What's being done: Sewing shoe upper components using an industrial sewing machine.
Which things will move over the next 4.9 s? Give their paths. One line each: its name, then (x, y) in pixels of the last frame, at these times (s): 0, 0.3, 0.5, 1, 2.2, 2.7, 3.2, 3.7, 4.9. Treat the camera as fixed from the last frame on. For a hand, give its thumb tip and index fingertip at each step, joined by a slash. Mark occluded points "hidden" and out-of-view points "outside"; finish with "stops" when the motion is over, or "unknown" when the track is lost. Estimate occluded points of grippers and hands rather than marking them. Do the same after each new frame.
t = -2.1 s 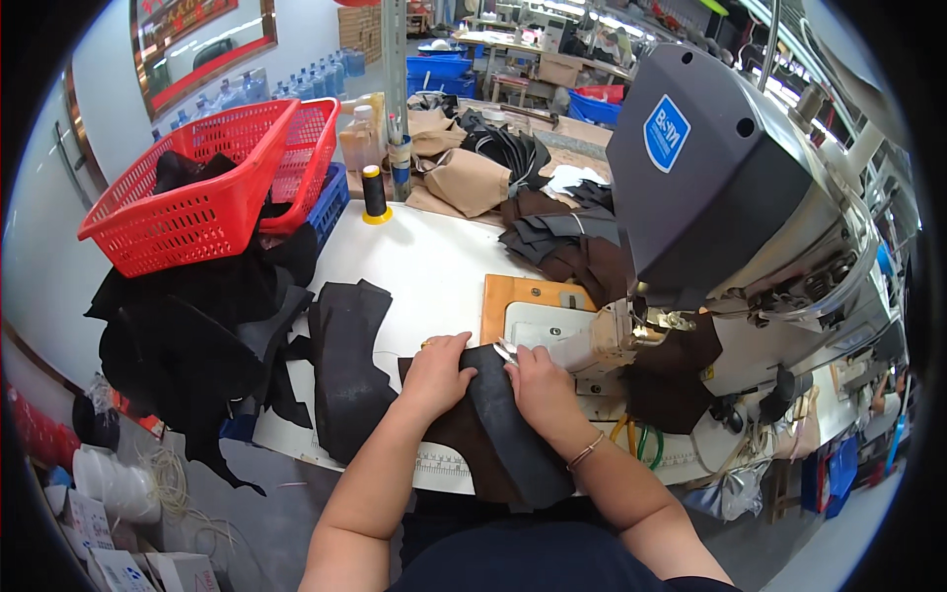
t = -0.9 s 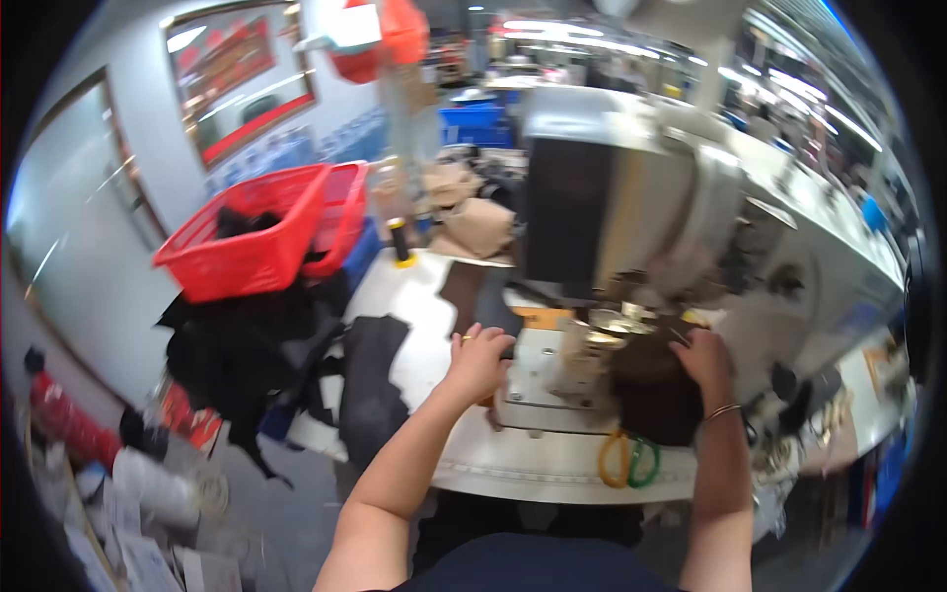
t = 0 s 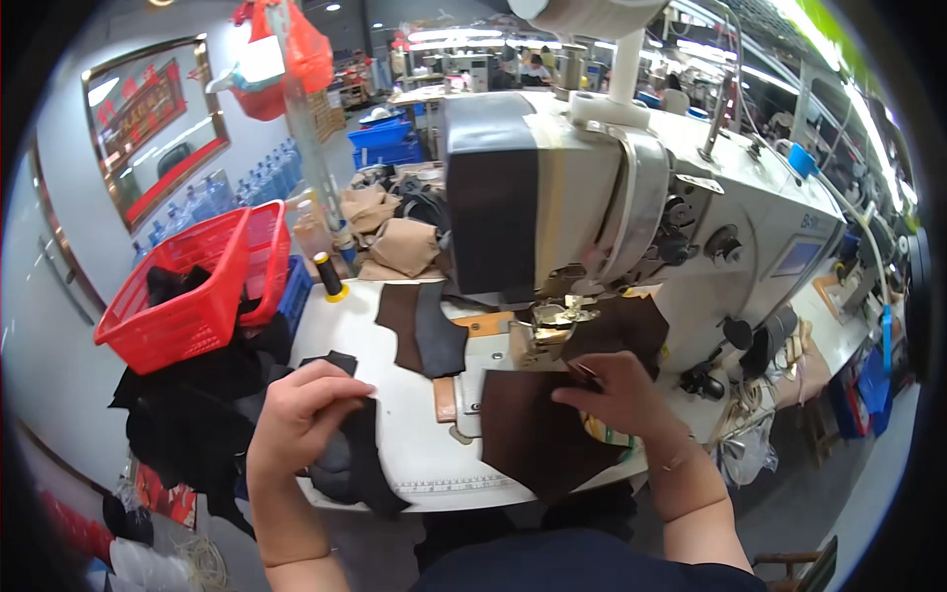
metal thread snips: (586, 376) (502, 353) (516, 354) (530, 369) (564, 351) (566, 353) (565, 424) (588, 438) (600, 437)
brown leather panel: (543, 431) (458, 360) (446, 429) (456, 435) (464, 415) (462, 419) (479, 412) (466, 405) (464, 408)
curved black fabric panel: (352, 441) (512, 449) (492, 426) (498, 430) (514, 400) (514, 403) (513, 402) (509, 418) (503, 419)
left hand: (357, 404)/(364, 390) (461, 390)/(447, 383) (474, 388)/(461, 384) (479, 379)/(470, 377) (509, 329)/(512, 330) (507, 327)/(511, 329) (462, 385)/(444, 357) (511, 458)/(508, 437) (518, 461)/(501, 428)
right hand: (561, 400)/(565, 378) (481, 373)/(477, 356) (494, 378)/(483, 370) (498, 393)/(495, 379) (535, 363)/(535, 371) (536, 365)/(532, 368) (541, 437)/(547, 423) (566, 463)/(570, 451) (571, 451)/(578, 449)

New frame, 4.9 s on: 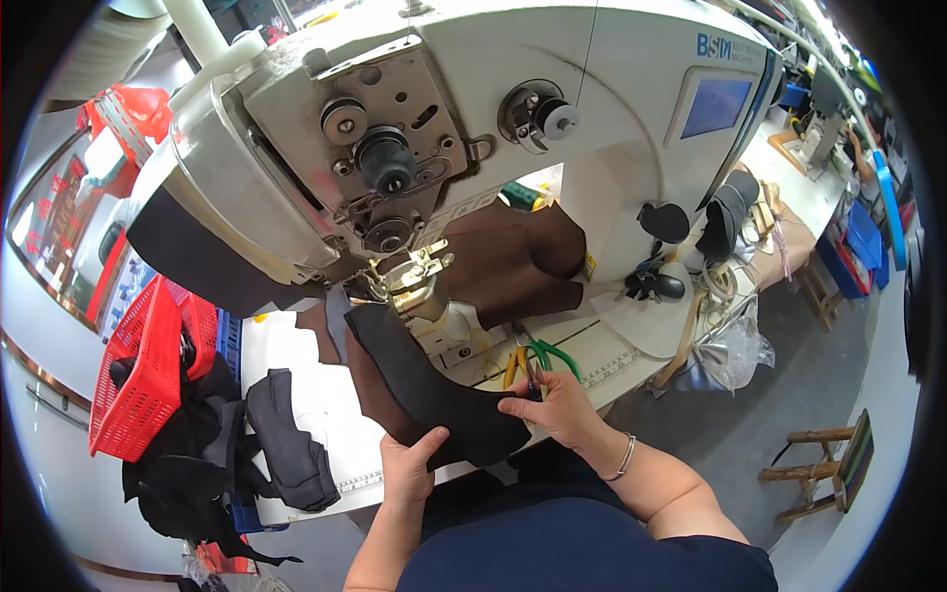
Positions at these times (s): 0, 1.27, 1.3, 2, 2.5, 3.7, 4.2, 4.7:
metal thread snips: (533, 383) (565, 402) (564, 399) (531, 348) (488, 334) (446, 310) (451, 301) (460, 302)
brown leather panel: (376, 392) (367, 415) (366, 413) (352, 368) (342, 340) (413, 355) (418, 343) hidden
curved black fabric panel: (426, 388) (428, 402) (429, 401) (425, 378) (397, 365) (361, 323) (353, 318) (347, 314)
left hand: (447, 431)/(425, 399) (424, 433)/(400, 376) (423, 428)/(397, 371) (392, 371)/(388, 330) (359, 319)/(374, 306) (387, 342)/(392, 334) (389, 336)/(397, 325) (386, 325)/(392, 313)
right hand: (502, 407)/(511, 402) (524, 430)/(529, 419) (524, 427)/(529, 416) (488, 375)/(489, 367) (445, 352)/(446, 351) (408, 323)/(408, 326) (415, 313)/(412, 319) (428, 306)/(421, 319)

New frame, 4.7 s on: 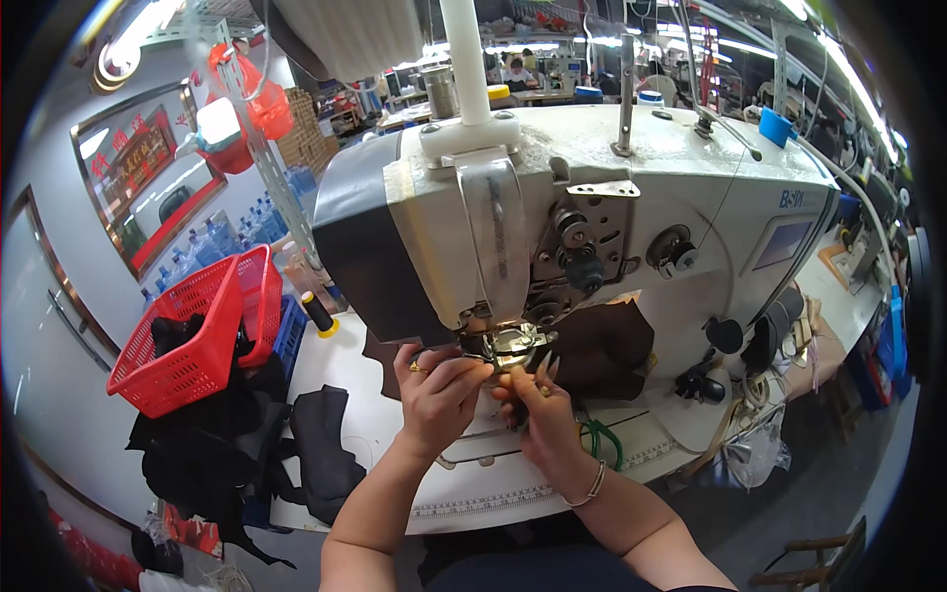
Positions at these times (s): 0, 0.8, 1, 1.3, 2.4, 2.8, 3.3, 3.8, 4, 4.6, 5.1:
metal thread snips: (545, 373) (560, 410) (561, 413) (565, 415) (602, 413) (560, 477) (590, 432) (571, 432) (562, 431) (532, 430) (457, 435)
brown leather panel: hidden hidden hidden hidden hidden (376, 264) (389, 331) (385, 343) stops
curved black fabric panel: (447, 360) (447, 356) (445, 355) (447, 352) (417, 329) (377, 242) (409, 343) (410, 360) stops
brown leather panel: (599, 351) (599, 351) (599, 351) (599, 351) (599, 351) (599, 351) (599, 351) (599, 351) (597, 369) (507, 459) (443, 470)
clear plastic backing film: hidden hidden hidden hidden hidden hidden hidden hidden hidden (545, 511) (439, 527)
left hand: (476, 378)/(487, 369) (477, 374)/(490, 367) (478, 374)/(491, 367) (472, 371)/(481, 368) (478, 350)/(481, 334) (343, 207)/(350, 199) (433, 392)/(437, 376) (399, 418)/(397, 402) (330, 406)/(325, 394) (383, 418)/(380, 406) (423, 442)/(420, 429)
right hand: (516, 370)/(506, 380) (540, 406)/(532, 419) (541, 409)/(533, 422) (546, 412)/(538, 424) (582, 416)/(580, 423) (559, 477)/(557, 471) (582, 421)/(581, 417) (587, 315)/(606, 308) (609, 309)/(619, 303) (503, 436)/(519, 430) (435, 438)/(434, 430)

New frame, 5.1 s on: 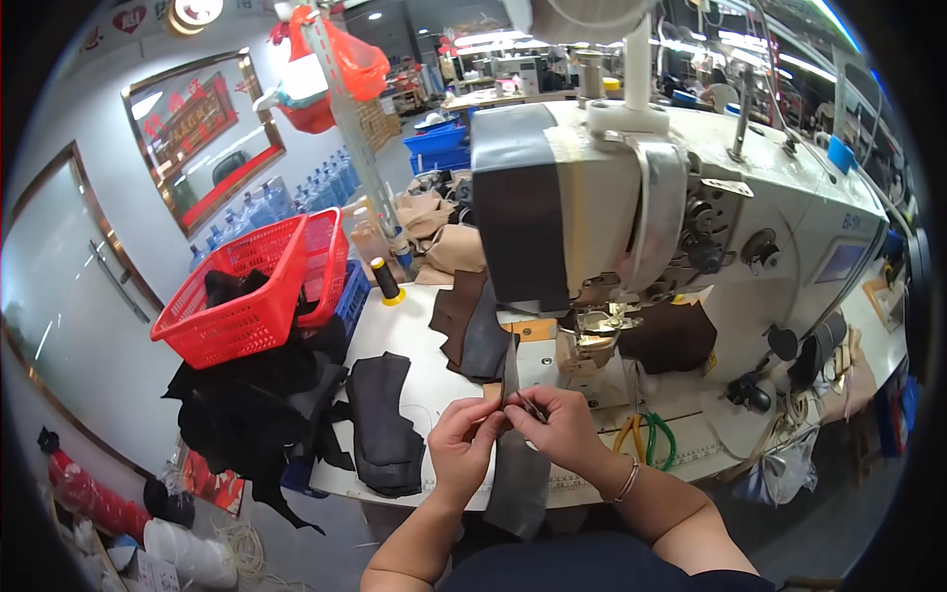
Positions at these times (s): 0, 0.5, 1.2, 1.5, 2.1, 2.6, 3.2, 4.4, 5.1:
metal thread snips: (533, 410) (540, 406) (538, 399) (548, 407) hidden hidden hidden (535, 349) (574, 392)
brown leather panel: (518, 444) (518, 434) (506, 429) (513, 407) (491, 362) (474, 395) (451, 439) (482, 344) (510, 433)
curved black fabric panel: (383, 423) (383, 423) (383, 423) (383, 423) (383, 423) (383, 423) (396, 421) (513, 420) (532, 416)
clear plastic backing film: (516, 499) (510, 487) (501, 481) (528, 471) (635, 416) (754, 453) (761, 478) stops
left hand: (498, 414)/(496, 401) (510, 416)/(510, 401) (495, 395)/(502, 395) (487, 390)/(494, 385) (403, 340)/(412, 335) (488, 377)/(489, 372) (376, 364)/(373, 351) (482, 363)/(469, 361) (515, 370)/(509, 374)
right hand: (512, 411)/(510, 404) (522, 411)/(526, 407) (515, 396)/(523, 394) (523, 402)/(540, 410) (700, 451)/(705, 458) (675, 465)/(694, 435) (462, 455)/(470, 432) (503, 349)/(500, 341) (534, 392)/(541, 379)

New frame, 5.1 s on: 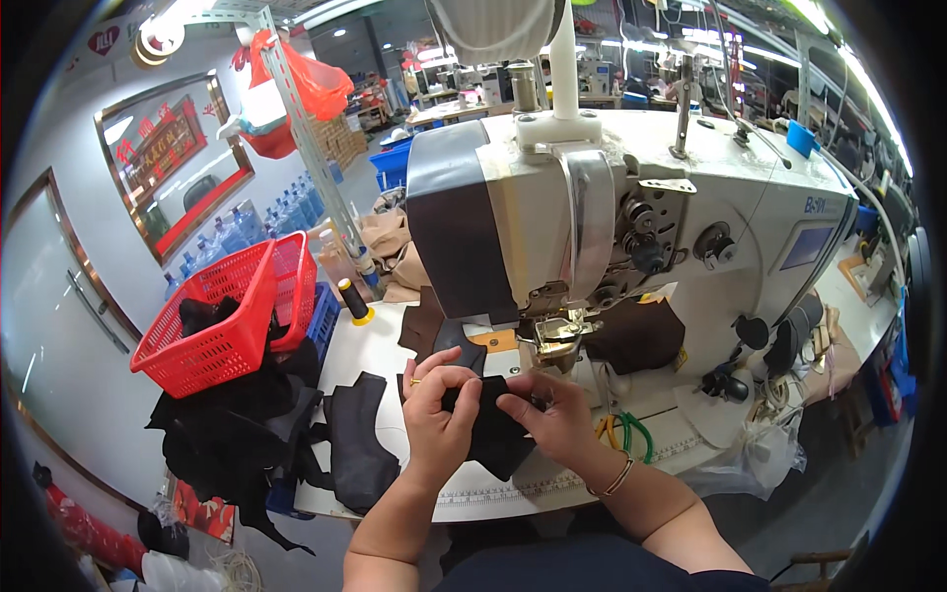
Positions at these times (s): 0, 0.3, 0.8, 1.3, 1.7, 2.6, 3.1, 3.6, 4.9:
metal thread snips: (539, 400) (545, 403) (564, 398) (575, 365) (575, 364) (576, 433) (616, 451) (614, 452) (636, 453)
brown leather panel: (476, 444) (482, 450) (478, 453) (482, 436) (480, 434) (489, 426) (475, 411) (472, 404) (481, 406)
curved black fabric panel: (497, 426) (502, 428) (519, 433) (528, 411) (526, 408) (528, 423) (524, 434) (524, 432) (544, 437)
left hand: (477, 383)/(472, 387) (481, 383)/(476, 389) (508, 384)/(504, 379) (519, 342)/(525, 349) (515, 343)/(520, 346) (516, 466)/(515, 443) (531, 473)/(526, 448) (527, 466)/(517, 440) (527, 448)/(520, 418)
right hand: (499, 402)/(506, 390) (504, 403)/(510, 395) (528, 393)/(531, 391) (539, 373)/(538, 379) (539, 369)/(537, 377) (554, 451)/(555, 448) (588, 469)/(598, 467) (587, 461)/(592, 460) (604, 466)/(613, 456)

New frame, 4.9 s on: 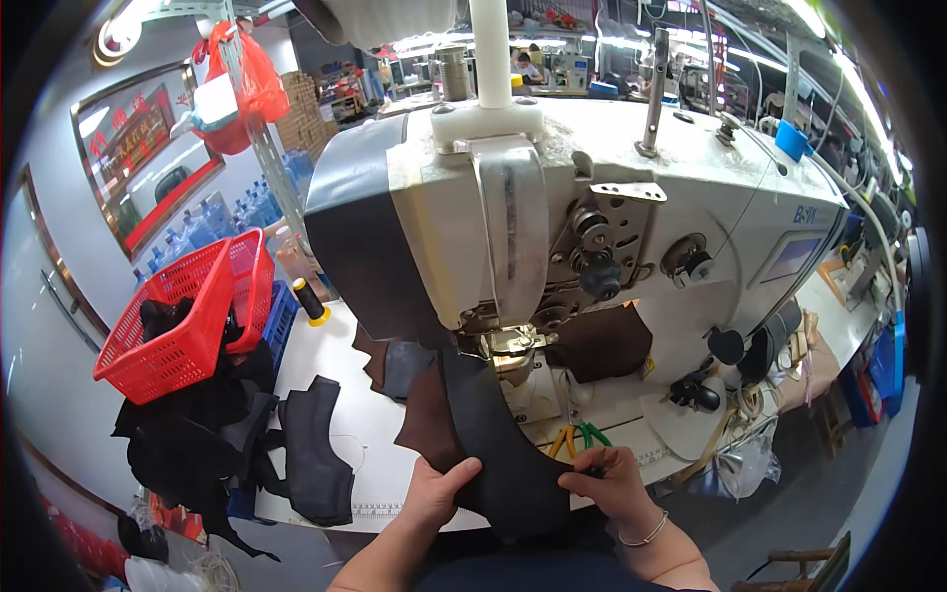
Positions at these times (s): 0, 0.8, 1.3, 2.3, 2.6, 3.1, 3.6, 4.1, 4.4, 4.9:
metal thread snips: (595, 469) (569, 424) (545, 409) (628, 358) (633, 322) (536, 386) (541, 389) (534, 379) (535, 377) (543, 413)
brown leather panel: (429, 417) (423, 373) (427, 361) (425, 362) (430, 354) (415, 358) (429, 349) (502, 409) (501, 409) hidden
curved black fabric panel: (496, 450) (484, 421) (463, 410) (465, 380) (463, 376) (456, 377) (450, 372) (449, 363) (446, 357) (448, 347)
black thread tension knob: (601, 275) (601, 275) (601, 275) (582, 284) (590, 281) stops
left hand: (478, 462)/(471, 429) (453, 389)/(454, 361) (441, 359)/(455, 354) (476, 408)/(494, 393) (475, 406)/(492, 394) (474, 409)/(489, 396) (474, 408)/(487, 400) (468, 388)/(481, 383) (463, 376)/(481, 375) (459, 360)/(466, 361)
right hand: (560, 482)/(570, 471) (526, 432)/(530, 429) (503, 413)/(503, 409) (570, 334)/(600, 309) (566, 295)/(623, 295) (501, 395)/(499, 411) (498, 399)/(499, 408) (497, 382)/(490, 389) (499, 383)/(491, 387) (513, 414)/(506, 419)

